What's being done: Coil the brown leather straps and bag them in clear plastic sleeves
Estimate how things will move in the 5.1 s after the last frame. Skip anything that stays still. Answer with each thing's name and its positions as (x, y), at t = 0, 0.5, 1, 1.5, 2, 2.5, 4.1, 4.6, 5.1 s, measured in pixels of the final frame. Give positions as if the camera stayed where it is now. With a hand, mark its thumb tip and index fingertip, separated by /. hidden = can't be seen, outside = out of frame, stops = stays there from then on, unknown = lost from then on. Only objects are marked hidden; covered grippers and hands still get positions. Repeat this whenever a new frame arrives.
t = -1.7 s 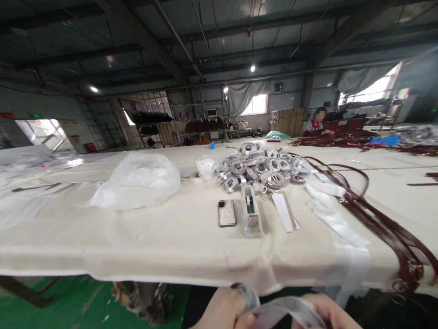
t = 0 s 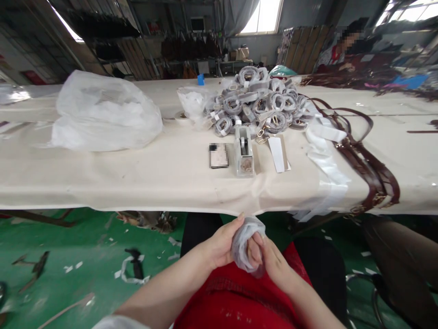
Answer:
leather strap in clear sleeve: (248, 245) (257, 257) (247, 226) (257, 271) (256, 257) (256, 280) hidden hidden (265, 267)
white paper strip: (276, 154) (276, 154) (276, 154) (276, 154) (276, 154) (276, 154) (276, 154) (276, 154) (284, 193)
left hand: (242, 214)/(259, 245) (249, 227)/(257, 231) (246, 215)/(242, 211) (271, 270)/(270, 245) (255, 231)/(258, 235) (254, 258)/(263, 257) unknown
right hand: (262, 238)/(248, 251) (258, 247)/(263, 257) (250, 239)/(249, 239) (266, 268)/(266, 267) (256, 255)/(253, 256) (257, 282)/(253, 271) unknown

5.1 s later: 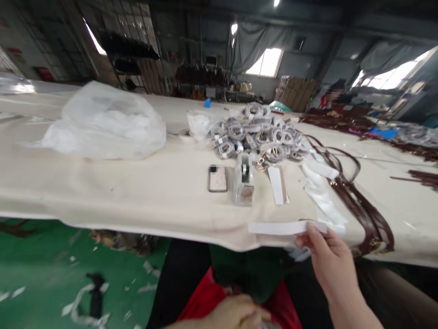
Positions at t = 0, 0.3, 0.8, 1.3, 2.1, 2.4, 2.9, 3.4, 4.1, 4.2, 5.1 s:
leather strap in clear sleeve: (264, 324) outside outside outside outside outside outside outside outside outside outside
white paper strip: (284, 228) outside outside outside outside (278, 324) (280, 326) outside outside outside outside
left hand: (266, 317)/(271, 318) (273, 316)/(282, 328) (269, 311)/(276, 322) (273, 318)/(279, 327) outside (273, 328)/outside outside/(273, 328) outside/(277, 328) outside/(267, 327) outside outside/(265, 328)
right hand: (307, 225)/(301, 229) (326, 321)/(317, 325) outside outside outside outside outside outside outside/(259, 326) outside/(258, 326) outside

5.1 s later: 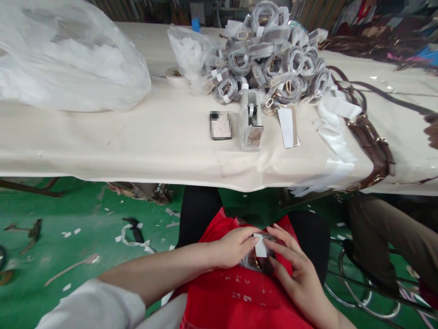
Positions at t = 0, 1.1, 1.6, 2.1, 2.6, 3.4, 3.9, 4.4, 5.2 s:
leather strap in clear sleeve: (257, 255) (259, 235) (258, 234) (258, 232) (258, 247) (256, 249) (259, 254) (259, 252) (273, 258)
white paper strip: (260, 246) hidden hidden (253, 232) (257, 236) (256, 235) (255, 239) (253, 237) (263, 251)
piece of clear tape: hidden hidden (256, 123) (263, 151) (266, 239) (262, 242) hidden hidden hidden
right hand: (273, 257)/(263, 244) (279, 190)/(271, 181) (256, 125)/(256, 132) (261, 155)/(263, 162) (271, 244)/(266, 254) (259, 241)/(260, 258) (263, 259)/(274, 277) (280, 234)/(273, 224) (277, 235)/(271, 249)

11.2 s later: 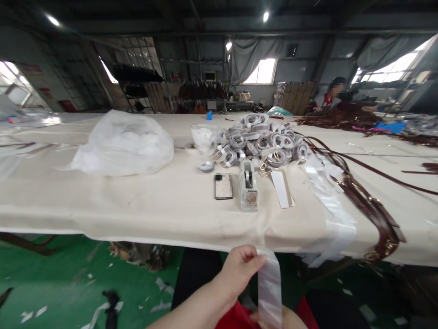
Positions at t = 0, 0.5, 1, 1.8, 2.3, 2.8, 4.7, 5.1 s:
clear plastic sleeve: (270, 285) (265, 282) (264, 288) hidden hidden hidden (271, 318) (278, 317)
brown leather strap: hidden hidden hidden hidden (394, 231) outside hidden outside
left hand: (270, 258)/(266, 266) (277, 277)/(270, 284) (274, 279)/(262, 290) unknown

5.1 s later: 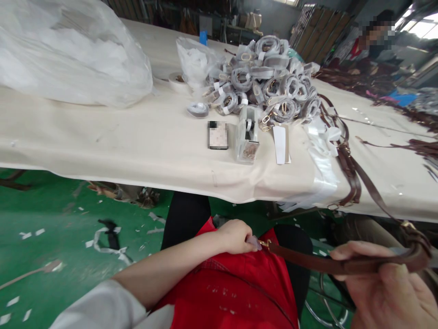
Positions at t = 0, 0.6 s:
clear plastic sleeve: (254, 242) (259, 252)
brown leather strap: (373, 265) (368, 252)
left hand: (258, 252)/(247, 249) (262, 251)/(266, 256)
right hand: (380, 262)/(358, 252) (375, 250)/(353, 241)

